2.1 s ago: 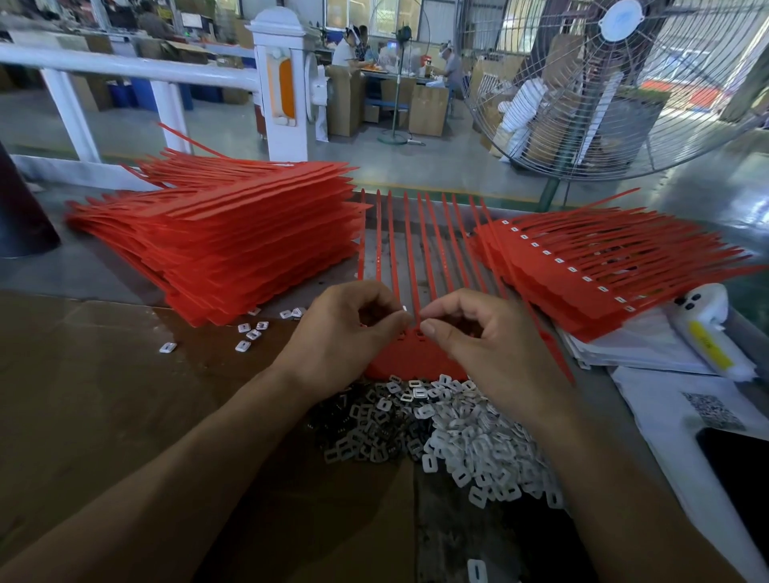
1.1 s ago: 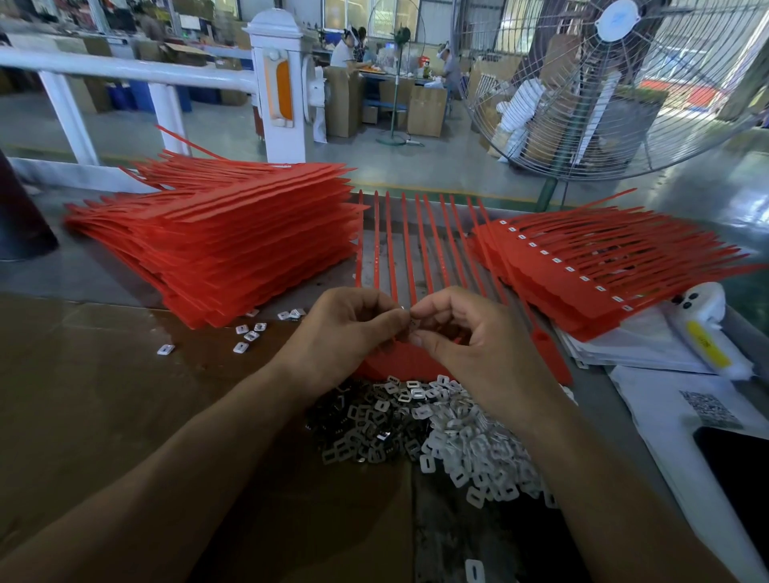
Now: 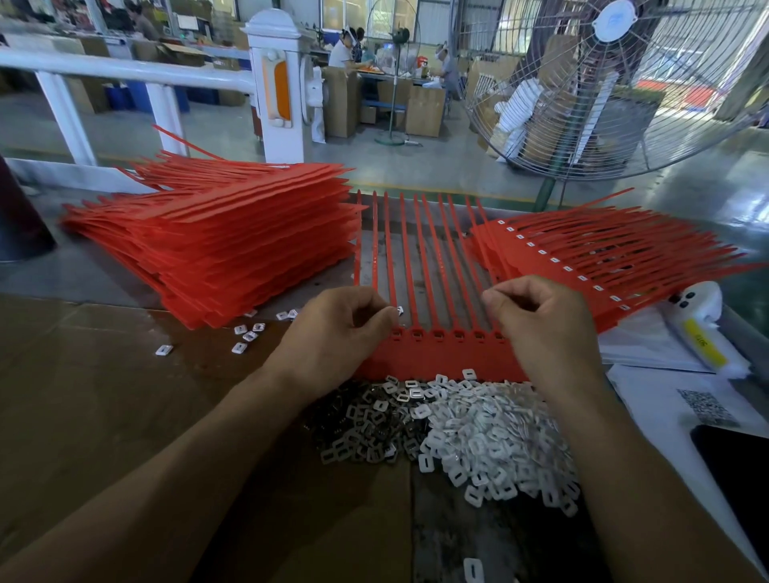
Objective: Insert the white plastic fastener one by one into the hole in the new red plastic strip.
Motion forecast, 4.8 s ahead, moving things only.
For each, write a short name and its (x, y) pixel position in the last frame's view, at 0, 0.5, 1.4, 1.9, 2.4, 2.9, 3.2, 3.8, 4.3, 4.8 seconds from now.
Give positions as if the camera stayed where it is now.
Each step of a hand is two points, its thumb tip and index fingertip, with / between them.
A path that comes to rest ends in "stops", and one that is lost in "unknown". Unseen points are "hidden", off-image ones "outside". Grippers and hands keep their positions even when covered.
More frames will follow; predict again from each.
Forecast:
small white plastic fastener: hidden hidden hidden (502, 311) (547, 321) (544, 332) hidden hidden hidden hidden
left hand: (397, 307)/(391, 331) (396, 314)/(388, 333) (419, 336)/(414, 352) (409, 328)/(402, 345) (381, 330)/(382, 322) (388, 337)/(383, 315) stops
right hand: (487, 290)/(487, 295) (491, 309)/(484, 316) (436, 339)/(440, 349) (509, 300)/(500, 312) (553, 309)/(545, 325) (542, 321)/(539, 332) (540, 323)/(537, 339) (538, 327)/(536, 344) stops

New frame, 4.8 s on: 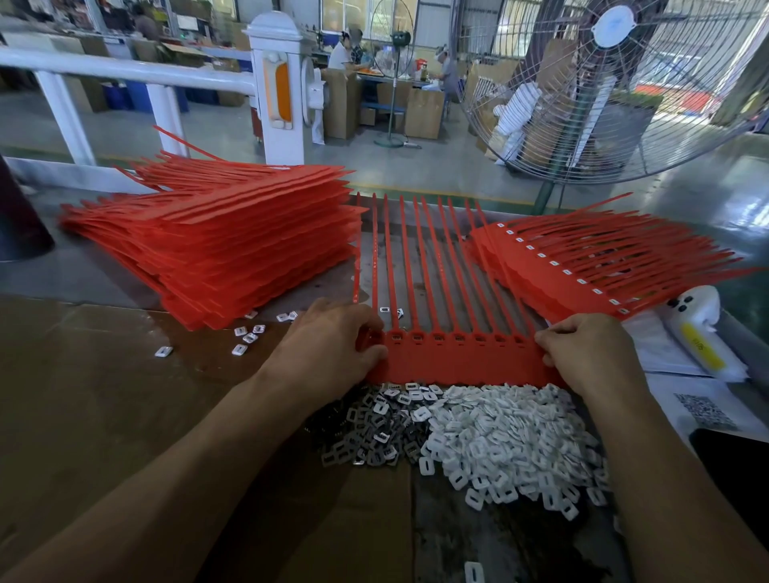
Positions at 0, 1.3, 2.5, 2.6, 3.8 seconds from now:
small white plastic fastener: hidden hidden (463, 380) (461, 372) (424, 316)
left hand: (388, 342)/(384, 320) (390, 343)/(385, 321) (391, 336)/(386, 319) (390, 332)/(385, 316) (424, 327)/(431, 318)
right hand: (538, 332)/(536, 344) (457, 373)/(467, 365) (457, 384)/(460, 380) (456, 373)/(458, 372) (431, 311)/(422, 325)

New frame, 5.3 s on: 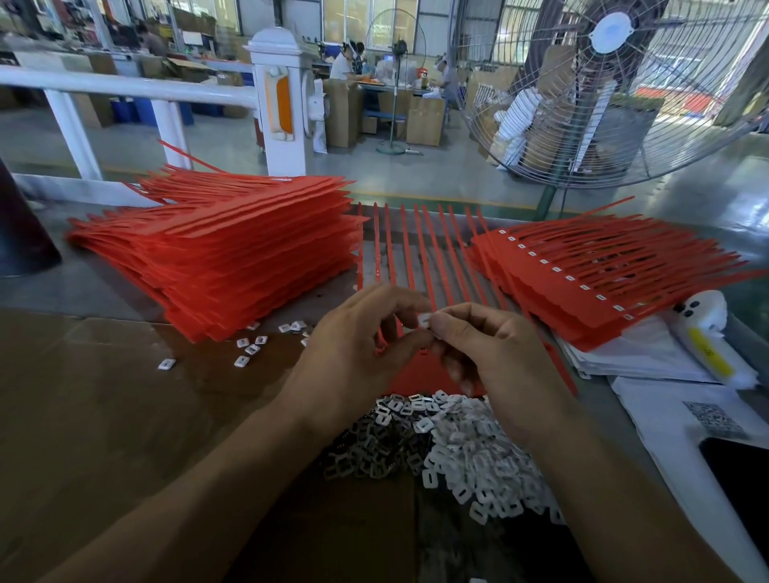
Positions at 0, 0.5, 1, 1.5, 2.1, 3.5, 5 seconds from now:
small white plastic fastener: (424, 319) (422, 318) (389, 309) hidden hidden hidden hidden
left hand: (429, 333)/(429, 307) (423, 329)/(428, 312) (390, 315)/(393, 302) (367, 333)/(367, 328) (361, 339)/(366, 333) (361, 342)/(366, 331) (338, 340)/(372, 337)
right hand: (433, 317)/(427, 334) (433, 320)/(425, 332) (432, 325)/(426, 335) (425, 346)/(422, 359) (422, 344)/(419, 358) (413, 343)/(410, 342) (416, 342)/(412, 341)

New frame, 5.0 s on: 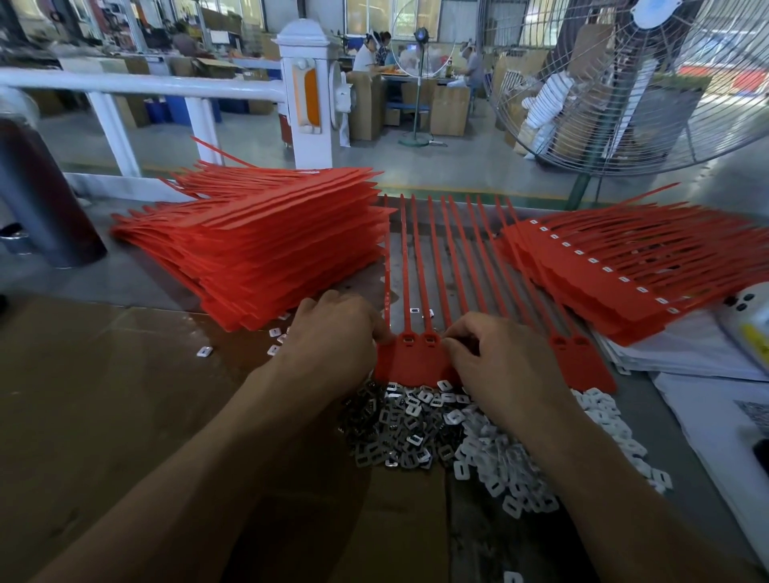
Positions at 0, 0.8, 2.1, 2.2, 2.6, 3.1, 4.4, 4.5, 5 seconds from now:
small white plastic fastener: hidden (448, 329) (434, 312) (435, 311) (405, 307) hidden hidden hidden hidden
left hand: (368, 331)/(400, 329) (399, 308)/(416, 299) (435, 319)/(437, 308) (435, 320)/(437, 306) (410, 312)/(409, 303) (400, 325)/(403, 317) (409, 325)/(415, 318) (408, 326)/(414, 315) (410, 327)/(413, 325)
right hand: (446, 334)/(442, 333) (446, 326)/(432, 305) (448, 302)/(426, 318) (448, 302)/(427, 318) (449, 330)/(442, 334) (428, 373)/(445, 374) (424, 366)/(444, 371) stops

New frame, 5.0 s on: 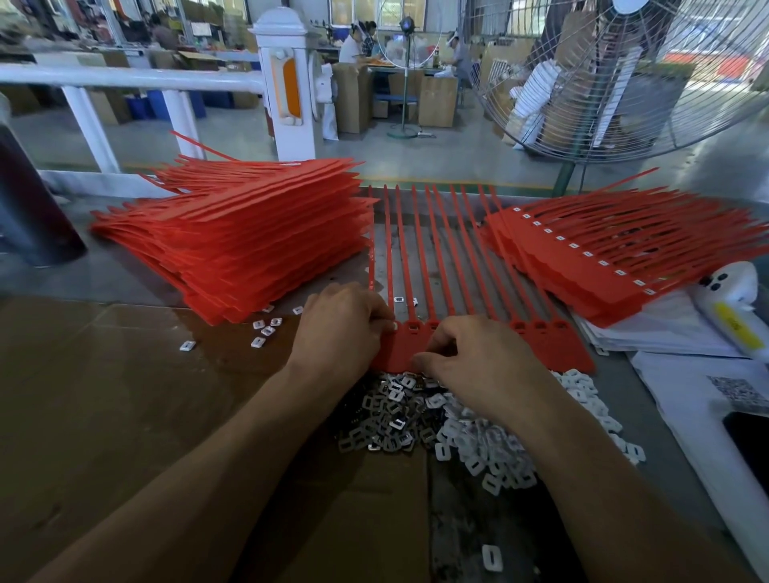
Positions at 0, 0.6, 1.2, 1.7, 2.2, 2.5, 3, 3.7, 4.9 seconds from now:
left hand: (392, 315)/(396, 313) (390, 328)/(402, 318) (379, 325)/(401, 312) (378, 325)/(401, 311) (393, 327)/(402, 318) (383, 325)/(404, 318) (405, 311)/(417, 300) (423, 311)/(423, 309) (423, 313)/(424, 298)
right hand: (406, 352)/(426, 357) (418, 355)/(424, 356) (419, 364)/(425, 362) (415, 368)/(425, 365) (416, 365)/(426, 364) (418, 361)/(425, 363) (424, 314)/(427, 314) (418, 305)/(422, 303) (431, 292)/(417, 314)

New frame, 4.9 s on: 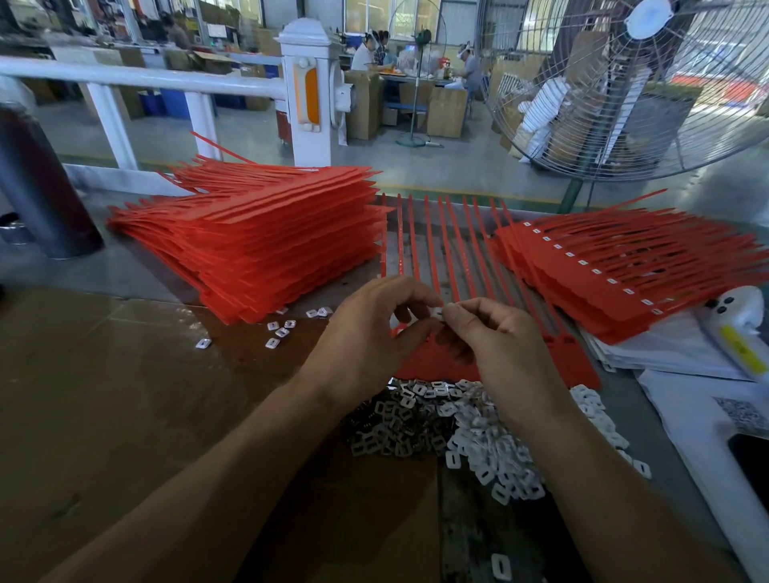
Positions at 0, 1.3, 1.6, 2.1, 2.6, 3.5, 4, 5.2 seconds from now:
left hand: (438, 321)/(440, 307) (429, 322)/(429, 316) (428, 320)/(431, 314) (419, 332)/(437, 317) (420, 338)/(439, 324) (394, 326)/(415, 323) (397, 331)/(418, 329) (400, 331)/(417, 325)
right hand: (446, 301)/(433, 322) (435, 332)/(432, 341) (435, 330)/(434, 342) (437, 333)/(436, 337) (436, 335)/(432, 337) (424, 346)/(408, 334) (428, 349)/(416, 345) (426, 346)/(418, 335)

